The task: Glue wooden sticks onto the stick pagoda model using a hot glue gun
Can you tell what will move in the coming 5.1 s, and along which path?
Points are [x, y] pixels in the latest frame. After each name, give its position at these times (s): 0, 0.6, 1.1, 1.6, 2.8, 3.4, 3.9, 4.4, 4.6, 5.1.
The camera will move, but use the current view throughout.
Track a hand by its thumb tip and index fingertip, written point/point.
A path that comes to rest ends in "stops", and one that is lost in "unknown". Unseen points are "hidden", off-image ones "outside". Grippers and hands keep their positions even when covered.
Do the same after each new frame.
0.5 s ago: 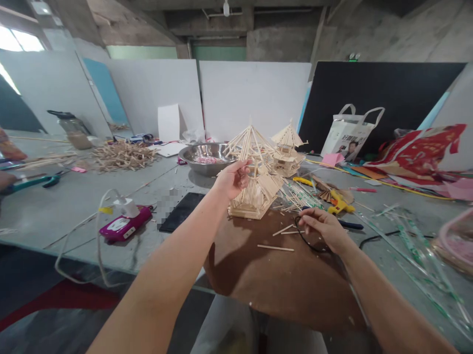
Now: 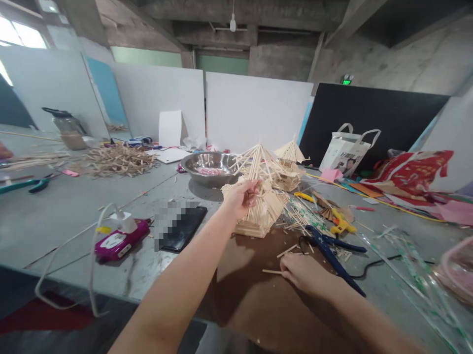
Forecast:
thin wooden stick: [279, 272] [295, 180] [273, 169] [263, 170] [269, 164] [258, 166] [252, 167] stops
left hand: [257, 182]/[260, 184] [260, 183]/[261, 186] [258, 182]/[256, 187] [259, 186]/[262, 190] [265, 183]/[271, 188] [262, 183]/[261, 191] [258, 180]/[255, 190] stops
right hand: [287, 272]/[285, 276] [295, 188]/[296, 187] [273, 169]/[275, 170] [264, 166]/[265, 168] [269, 166]/[273, 166] [268, 160]/[273, 163] [265, 172]/[266, 173] stops

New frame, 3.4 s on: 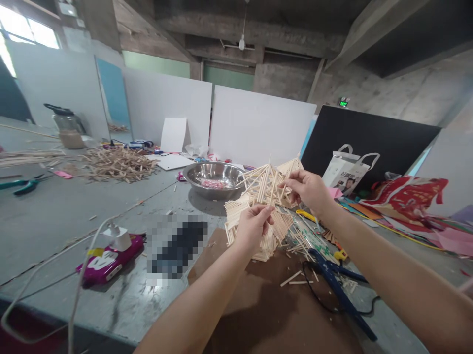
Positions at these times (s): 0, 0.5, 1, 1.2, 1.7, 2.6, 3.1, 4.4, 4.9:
thin wooden stick: [273, 189] [266, 189] [265, 188] [265, 188] [265, 188] [264, 187] [264, 188] [289, 225] [303, 247]
left hand: [275, 206]/[272, 213] [270, 202]/[266, 212] [269, 202]/[264, 211] [269, 202]/[264, 212] [269, 202]/[264, 211] [268, 202]/[261, 211] [268, 203]/[262, 211] [282, 244]/[280, 249] [288, 262]/[287, 269]
right hand: [283, 182]/[287, 185] [278, 194]/[279, 195] [278, 197]/[277, 197] [277, 196]/[277, 197] [276, 197]/[276, 196] [292, 197]/[291, 197] [320, 249]/[317, 251] [364, 275]/[352, 267] [357, 244]/[359, 254]

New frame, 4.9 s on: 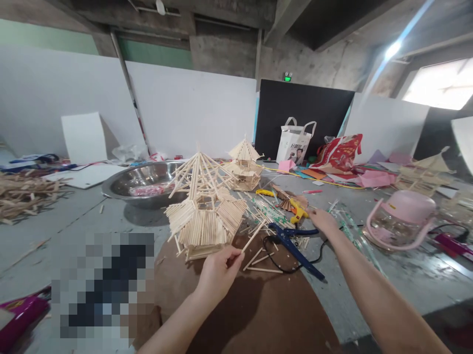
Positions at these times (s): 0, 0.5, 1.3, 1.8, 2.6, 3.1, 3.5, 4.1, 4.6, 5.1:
thin wooden stick: [253, 236] [249, 234] [234, 223] [235, 223] [236, 224] [236, 224] [236, 223] [235, 224] [235, 223] [230, 220]
yellow hot glue gun: [298, 209] [298, 202] [293, 194] [287, 210] [288, 206] [288, 207] [284, 211] [283, 211] [285, 210] [288, 204]
left hand: [242, 256]/[243, 263] [238, 256]/[240, 263] [224, 248]/[226, 253] stops
right hand: [306, 209]/[311, 217] [296, 207]/[299, 209] [284, 207]/[282, 203] [278, 223]/[279, 215] [278, 221]/[282, 219] [277, 222]/[281, 218] [274, 226]/[275, 217] [273, 225]/[274, 215] [275, 220]/[274, 213] [275, 217]/[275, 216]

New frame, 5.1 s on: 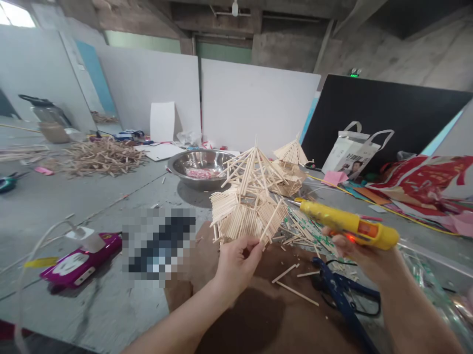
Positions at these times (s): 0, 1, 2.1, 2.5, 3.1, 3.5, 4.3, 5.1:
thin wooden stick: [271, 220] [241, 207] [240, 206] [241, 205] [241, 205] [245, 204] [248, 179] [248, 177]
yellow hot glue gun: [350, 225] [292, 190] [292, 184] [293, 176] [292, 173] [298, 169] [304, 169] [296, 166]
left hand: [259, 245]/[260, 252] [241, 228]/[242, 233] [240, 228]/[241, 233] [242, 228]/[241, 234] [242, 228]/[242, 233] [246, 227]/[245, 234] [252, 199]/[245, 207] [252, 198]/[241, 207]
right hand: [331, 236]/[328, 234] [280, 204]/[282, 200] [283, 199]/[284, 196] [284, 188]/[288, 192] [282, 186]/[288, 190] [287, 179]/[293, 186] [294, 178]/[296, 187] [284, 176]/[290, 187]

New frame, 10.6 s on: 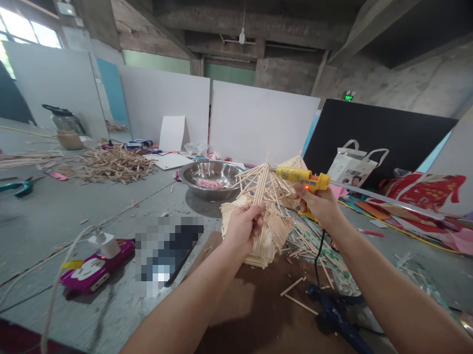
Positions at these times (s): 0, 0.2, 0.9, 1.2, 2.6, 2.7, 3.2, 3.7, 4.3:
yellow hot glue gun: [305, 178] [304, 178] [304, 179] [304, 179] [340, 201] [349, 209] [366, 253] [371, 259] [373, 254]
left hand: [266, 206]/[259, 214] [265, 205]/[260, 213] [266, 204]/[256, 213] [266, 205]/[256, 214] [260, 206]/[263, 212] [259, 208]/[263, 215] [292, 281]/[293, 292] [310, 318]/[305, 316] [305, 306]/[302, 300]
right hand: [294, 185]/[297, 195] [294, 185]/[297, 195] [293, 185]/[296, 194] [293, 186]/[296, 196] [327, 207]/[323, 214] [337, 213]/[331, 218] [372, 243]/[362, 246] [376, 252]/[368, 252] [375, 248]/[369, 252]

